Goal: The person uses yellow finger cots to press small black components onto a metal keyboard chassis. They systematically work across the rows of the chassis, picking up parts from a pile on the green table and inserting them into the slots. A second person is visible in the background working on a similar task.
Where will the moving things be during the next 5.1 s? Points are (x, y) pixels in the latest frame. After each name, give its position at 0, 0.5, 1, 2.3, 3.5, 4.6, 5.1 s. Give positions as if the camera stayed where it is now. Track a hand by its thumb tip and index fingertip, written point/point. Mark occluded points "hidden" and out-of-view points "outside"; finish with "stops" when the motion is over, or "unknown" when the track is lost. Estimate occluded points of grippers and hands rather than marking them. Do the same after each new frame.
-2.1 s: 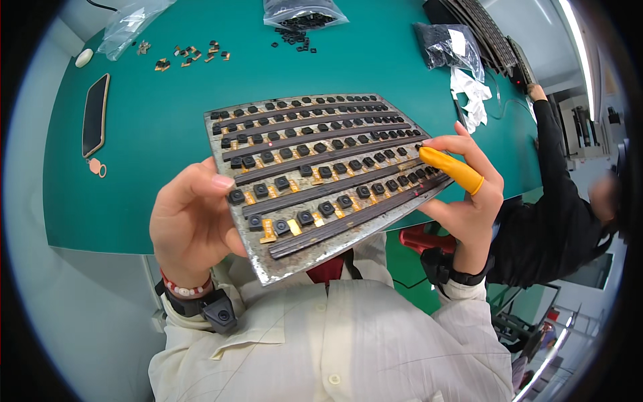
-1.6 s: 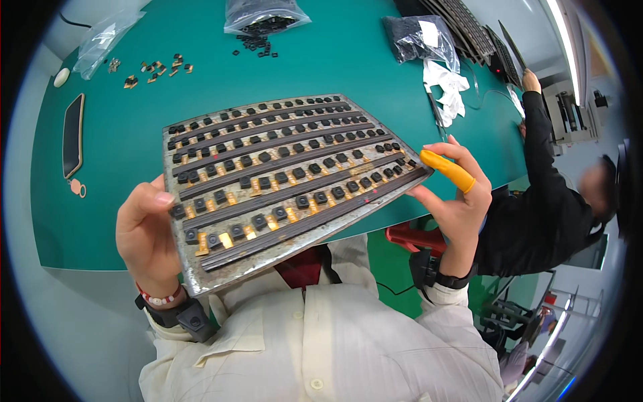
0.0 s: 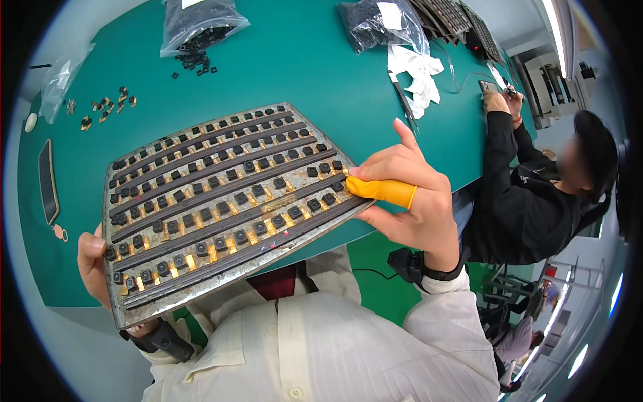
metal tray with rows of black-capped components: (223, 199) (227, 202) (223, 199) (220, 204) (211, 211) (219, 214) (212, 202)
left hand: (101, 239)/(130, 194) (103, 244)/(135, 196) (106, 243)/(137, 194) (104, 242)/(137, 196) (107, 237)/(139, 196) (116, 247)/(143, 201) (121, 249)/(148, 191)
right hand: (358, 212)/(357, 184) (355, 201)/(351, 171) (357, 200)/(344, 186) (347, 215)/(339, 190) (336, 231)/(338, 180) (350, 238)/(363, 177) (381, 222)/(397, 170)

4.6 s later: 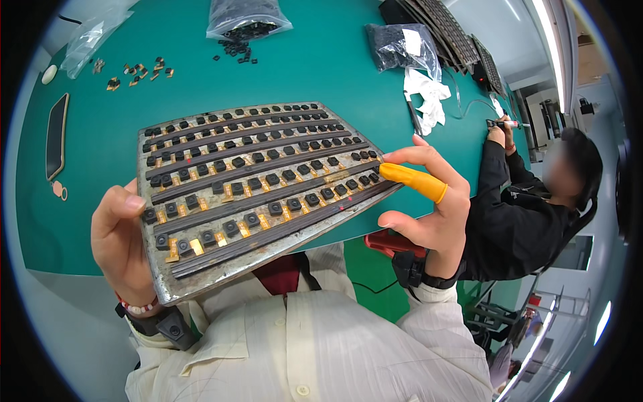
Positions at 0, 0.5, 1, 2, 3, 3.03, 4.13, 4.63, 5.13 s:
metal tray with rows of black-capped components: (259, 183) (253, 171) (271, 54) (259, 173) (258, 173) (258, 173) (258, 174) (268, 175) (262, 178)
left hand: (134, 204)/(175, 162) (143, 204)/(185, 152) (240, 151)/(252, 72) (120, 128)/(175, 111) (123, 165)/(181, 126) (123, 164)/(181, 127) (136, 174)/(195, 130) (152, 181)/(207, 135) (137, 180)/(197, 136)
right hand: (370, 224)/(387, 171) (405, 203)/(417, 165) (375, 169)/(328, 130) (361, 108)/(333, 117) (348, 122)/(335, 101) (348, 122)/(335, 101) (354, 128)/(341, 107) (356, 131)/(343, 110) (351, 126)/(340, 108)

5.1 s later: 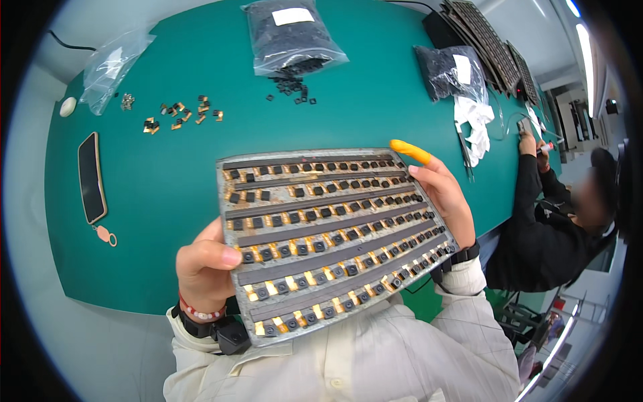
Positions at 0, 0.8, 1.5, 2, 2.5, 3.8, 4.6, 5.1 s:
left hand: (218, 256)/(269, 197) (214, 246)/(267, 190) (227, 243)/(274, 192) (219, 242)/(264, 184) (201, 239)/(257, 186) (200, 230)/(251, 188) (223, 235)/(269, 185) (236, 235)/(281, 188)
right hand: (409, 166)/(397, 143) (401, 161)/(372, 155) (392, 160)/(381, 161) (423, 148)/(402, 143) (434, 198)/(427, 186) (436, 216)/(420, 192) (417, 255)/(423, 216) (402, 266)/(400, 223)

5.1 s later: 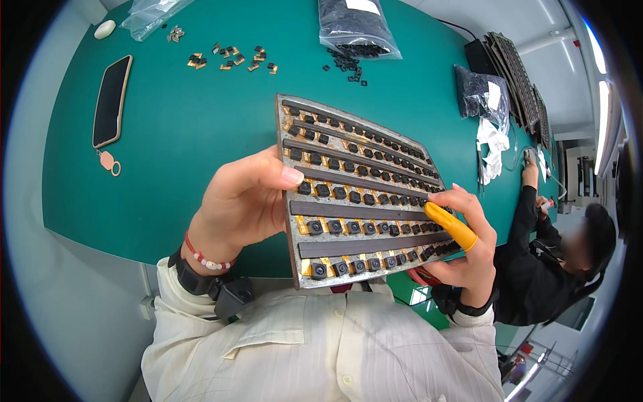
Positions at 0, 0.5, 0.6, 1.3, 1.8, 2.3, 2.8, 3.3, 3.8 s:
left hand: (283, 175)/(332, 145) (264, 171)/(318, 139) (260, 169)/(313, 139) (227, 149)/(280, 132) (224, 147)/(278, 132) (226, 147)/(280, 132) (248, 154)/(304, 139) (272, 164)/(326, 153) (284, 178)/(333, 146)
right hand: (419, 252)/(429, 208) (424, 252)/(433, 210) (427, 251)/(438, 210) (447, 239)/(462, 203) (451, 240)/(461, 211) (443, 244)/(453, 215) (428, 248)/(439, 213) stops

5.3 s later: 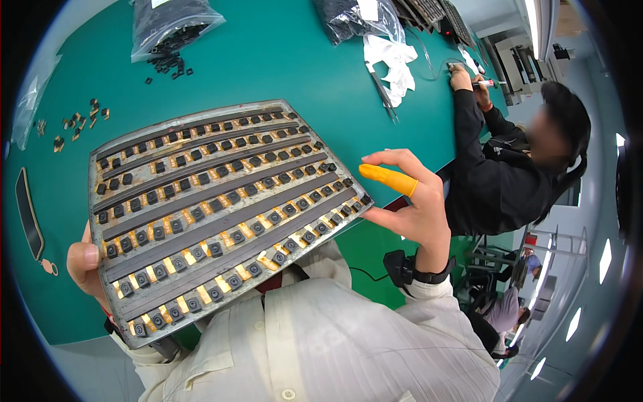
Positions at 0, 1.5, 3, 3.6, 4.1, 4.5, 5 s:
metal tray with rows of black-capped components: (219, 206) hidden (44, 312) stops
metal tray with rows of gold components: hidden outside (292, 148) (242, 185) (233, 200) stops
right hand: (361, 208)/(366, 171) (432, 24)/(426, 29) (397, 183)/(381, 161) (343, 200)/(342, 194) (246, 73)/(240, 66) (166, 38)/(176, 17) (204, 70)/(188, 68)

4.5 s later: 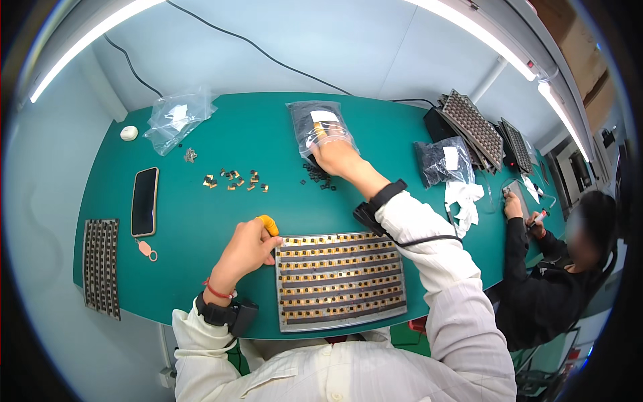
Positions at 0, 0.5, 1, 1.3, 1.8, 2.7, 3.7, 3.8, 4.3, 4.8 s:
bunch of small black components: hidden (317, 182) (331, 191) stops
small black square cap: hidden hidden hidden hidden hidden (333, 219) (389, 231) (387, 230) (384, 233) hidden
left hand: (278, 240)/(272, 241) (269, 214)/(268, 208) (294, 201)/(290, 199) (291, 218)/(286, 210) (302, 219)/(299, 210) (288, 221)/(284, 214) (277, 254)/(256, 257) (279, 251)/(253, 255) (275, 255)/(248, 257) (307, 217)/(300, 207)
right hand: (309, 148)/(316, 132) (338, 187)/(324, 179) (369, 186)/(367, 180) (359, 198)/(358, 192) (359, 222)/(359, 215) (342, 220)/(343, 215) (395, 235)/(396, 228) (392, 234)/(394, 229) (383, 237)/(400, 245) (366, 224)/(369, 219)

